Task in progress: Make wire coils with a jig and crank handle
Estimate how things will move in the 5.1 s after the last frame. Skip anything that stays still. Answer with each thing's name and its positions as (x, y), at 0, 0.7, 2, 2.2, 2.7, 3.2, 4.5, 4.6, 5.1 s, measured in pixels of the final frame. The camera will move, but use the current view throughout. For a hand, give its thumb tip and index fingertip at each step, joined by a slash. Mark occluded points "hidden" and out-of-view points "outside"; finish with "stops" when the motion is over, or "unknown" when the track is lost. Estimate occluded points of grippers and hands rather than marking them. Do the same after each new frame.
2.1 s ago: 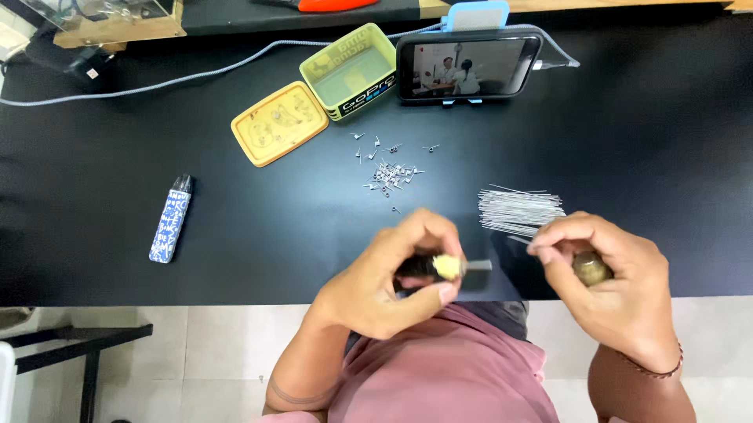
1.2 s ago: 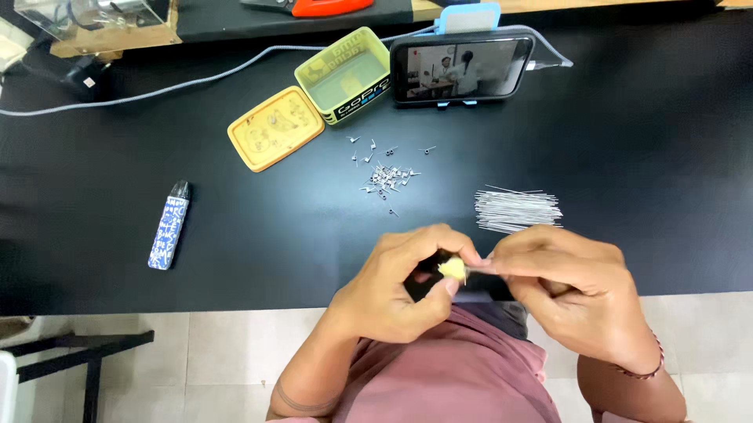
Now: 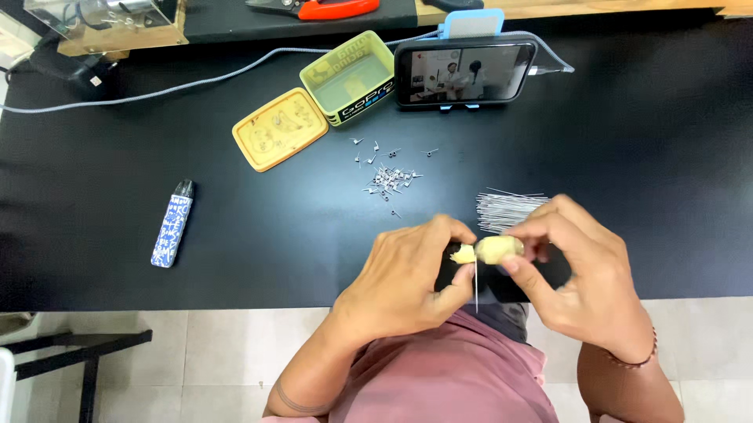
black coiling jig with yellow tip and metal rod: (459, 255) (474, 256) (457, 245) (463, 249) (410, 219) (404, 216) (450, 299) (449, 299) (444, 260)
yellowish crank handle: (499, 249) (503, 251) (494, 240) (495, 245) (545, 231) hidden hidden hidden (545, 286)
thin silver wire piece: (476, 282) (475, 231) (471, 245) (475, 246) hidden hidden hidden hidden hidden
thin silver wire piece: hidden hidden hidden hidden hidden hidden (473, 299) (472, 299) (470, 263)
left hand: (466, 269)/(465, 242) (466, 262)/(497, 239) (459, 248)/(456, 235) (455, 245)/(461, 244) (386, 232)/(397, 222) (406, 226)/(401, 214) (459, 307)/(463, 295) (458, 306)/(462, 294) (453, 270)/(464, 256)
right hand: (505, 255)/(510, 238) (524, 226)/(524, 269) (500, 245)/(500, 234) (509, 220)/(513, 267) (552, 242)/(531, 213) (540, 235)/(535, 237) (507, 263)/(485, 279) (507, 263)/(485, 279) (491, 275)/(473, 267)

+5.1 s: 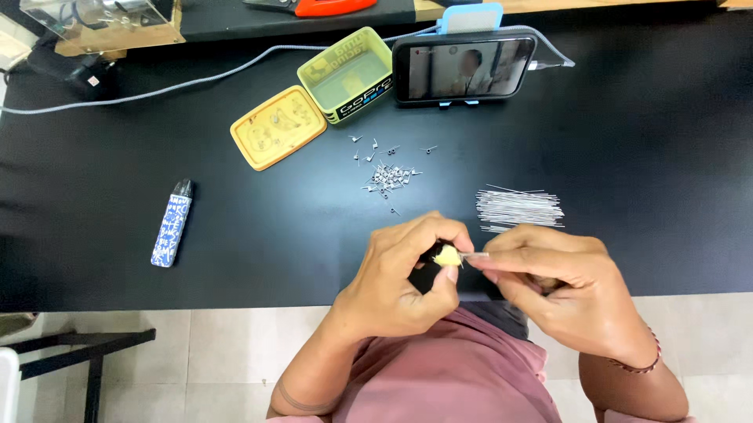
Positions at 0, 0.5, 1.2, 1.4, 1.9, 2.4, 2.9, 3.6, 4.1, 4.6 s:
black coiling jig with yellow tip and metal rod: (442, 257) (441, 247) (462, 252) (472, 254) (466, 248) (462, 245) (458, 241) (444, 237) (372, 191) (449, 289)
yellowish crank handle: (545, 282) (511, 234) (501, 245) (502, 250) (495, 242) (490, 237) (491, 233) (509, 220) (533, 248) (562, 284)
thin silver wire piece: (468, 260) (469, 250) (479, 269) (478, 231) (474, 235) (471, 240) (468, 244) (458, 230) hidden hidden
thin silver wire piece: hidden hidden hidden hidden hidden hidden hidden hidden (506, 229) (489, 290)
left hand: (452, 267)/(462, 253) (447, 259)/(457, 240) (471, 264)/(462, 238) (470, 260)/(499, 234) (464, 256)/(494, 224) (457, 248)/(477, 228) (453, 244)/(470, 226) (439, 249)/(444, 226) (372, 204)/(369, 186) (455, 299)/(462, 282)
right hand: (491, 271)/(472, 264) (512, 254)/(525, 228) (503, 241)/(519, 242) (520, 225)/(507, 253) (513, 213)/(505, 246) (489, 230)/(479, 204) (490, 247)/(504, 222) (508, 228)/(501, 214) (533, 237)/(533, 240) (510, 263)/(497, 272)

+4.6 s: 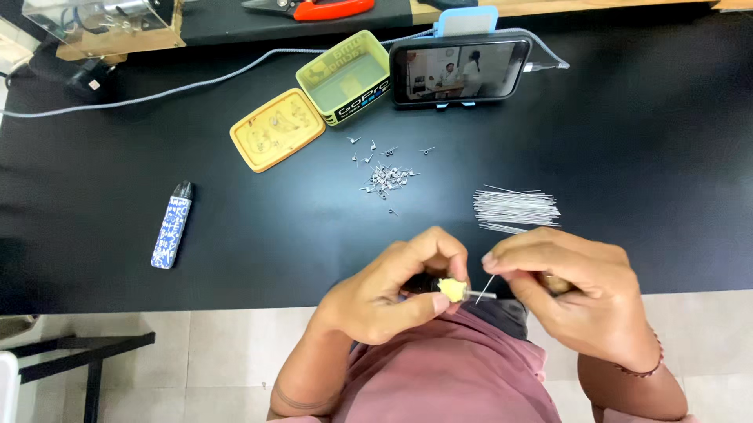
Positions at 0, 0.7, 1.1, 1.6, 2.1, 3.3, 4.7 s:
black coiling jig with yellow tip and metal rod: (445, 288) (448, 267) (439, 252) (451, 252) (464, 253) (454, 240) (374, 194)
yellowish crank handle: (557, 282) (549, 279) (509, 236) (488, 248) (494, 246) (486, 235) hidden
thin silver wire piece: (485, 289) (474, 265) (472, 257) (478, 263) (472, 224) (469, 237) hidden
left hand: (450, 298)/(458, 281) (450, 275)/(471, 256) (448, 264)/(456, 243) (458, 262)/(464, 244) (463, 258)/(491, 232) (456, 246)/(454, 232) (378, 206)/(372, 180)
right hand: (506, 262)/(493, 271) (496, 265)/(481, 267) (520, 253)/(513, 245) (504, 252)/(499, 244) (514, 225)/(528, 258) (504, 226)/(502, 246) (532, 241)/(532, 242)

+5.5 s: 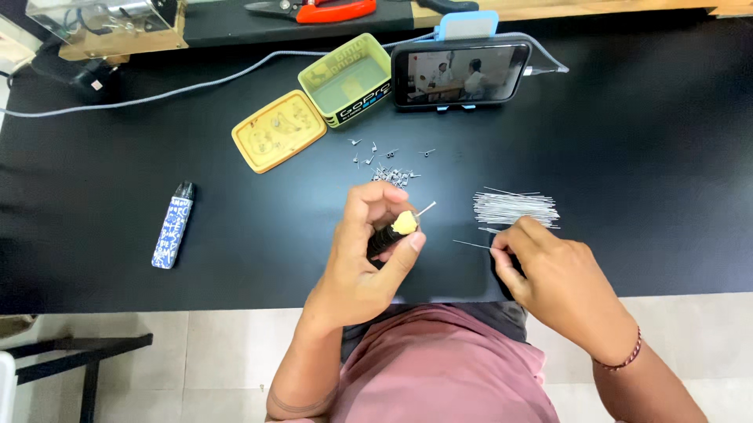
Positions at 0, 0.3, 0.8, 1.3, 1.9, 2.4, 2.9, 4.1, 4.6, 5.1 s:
black coiling jig with yellow tip and metal rod: (398, 228) (398, 235) (444, 295) (443, 271) (440, 247) (450, 247) (462, 248) (464, 246) (457, 241) (388, 205)
yellowish crank handle: hidden (548, 256) (547, 265) (546, 277) (507, 238) (489, 241) (494, 243) (493, 241) (491, 238) (525, 258)
thin silver wire piece: hidden (504, 233) (471, 288) (470, 266) (472, 249) (477, 267) (474, 260) hidden (470, 236) hidden
thin silver wire piece: (473, 244) (525, 255) (525, 255) (525, 255) (525, 255) (525, 255) hidden hidden hidden (497, 250)
left hand: (416, 237)/(403, 205) (417, 245)/(406, 214) (451, 302)/(457, 290) (449, 281)/(465, 262) (451, 255)/(456, 239) (460, 256)/(463, 237) (460, 253)/(476, 233) (459, 246)/(486, 226) (453, 245)/(461, 227) (369, 213)/(374, 199)
right hand: (502, 253)/(505, 255) (515, 243)/(513, 243) (499, 257)/(480, 277) (501, 255)/(478, 265) (511, 257)/(521, 233) (493, 254)/(493, 229) (494, 264)/(504, 242) (508, 210)/(512, 264) (505, 213)/(503, 263) (514, 267)/(504, 248)

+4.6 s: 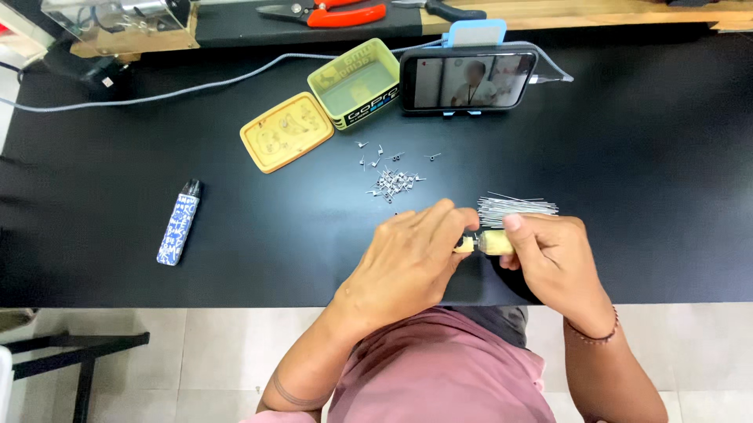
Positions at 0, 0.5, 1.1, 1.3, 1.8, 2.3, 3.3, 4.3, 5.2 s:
black coiling jig with yellow tip and metal rod: (464, 244) (395, 207) (416, 254) (450, 294) (453, 289) (444, 253) (478, 260) (471, 253) (465, 245)
yellowish crank handle: (497, 242) (531, 262) (577, 291) (570, 290) (542, 262) (516, 236) (506, 255) (496, 245) (498, 243)
thin silver wire piece: hidden (502, 254) (516, 270) (502, 295) (481, 284) (477, 259) (483, 228) hidden (478, 242)
left hand: (459, 248)/(469, 230) (376, 214)/(382, 201) (439, 272)/(430, 239) (461, 302)/(466, 290) (462, 298)/(468, 285) (456, 266)/(460, 248) (474, 264)/(504, 241) (466, 255)/(494, 230) (462, 252)/(469, 234)
right hand: (511, 218)/(508, 267) (519, 272)/(509, 252) (528, 279)/(527, 279) (518, 267)/(506, 277) (507, 265)/(490, 277) (528, 257)/(513, 257) (527, 233)/(496, 264) (514, 224)/(489, 215) (510, 219)/(522, 268)

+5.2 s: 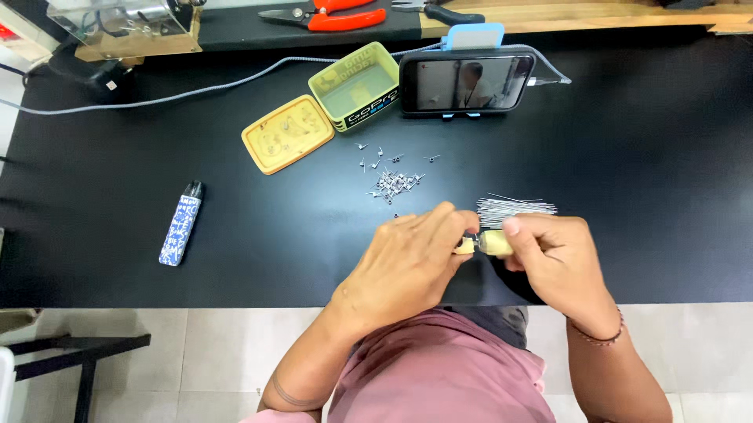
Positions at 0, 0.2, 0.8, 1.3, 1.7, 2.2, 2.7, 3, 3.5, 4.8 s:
black coiling jig with yellow tip and metal rod: (464, 246) (452, 241) (394, 204) (458, 292) (460, 294) (454, 256) (453, 252) (459, 253) (477, 260) (465, 246)
yellowish crank handle: (497, 243) (511, 232) (537, 263) (565, 294) (558, 290) (551, 286) (522, 246) (496, 248) (509, 257) (497, 243)
thin silver wire piece: hidden hidden (515, 237) (493, 298) (484, 295) (479, 258) (482, 254) (485, 247) (489, 237) (479, 243)
left hand: (461, 252)/(468, 234) (454, 254)/(458, 225) (405, 215)/(394, 189) (465, 300)/(474, 286) (464, 301)/(475, 291) (461, 264)/(472, 250) (461, 263)/(470, 247) (468, 262)/(473, 245) (478, 266)/(495, 244) (468, 254)/(469, 234)
right hand: (508, 220)/(521, 268) (511, 241)/(505, 225) (538, 246)/(534, 249) (520, 270)/(498, 282) (514, 268)/(495, 281) (497, 275)/(481, 265) (520, 268)/(535, 245) (512, 258)/(511, 245) (526, 229)/(553, 275) (511, 229)/(517, 257)

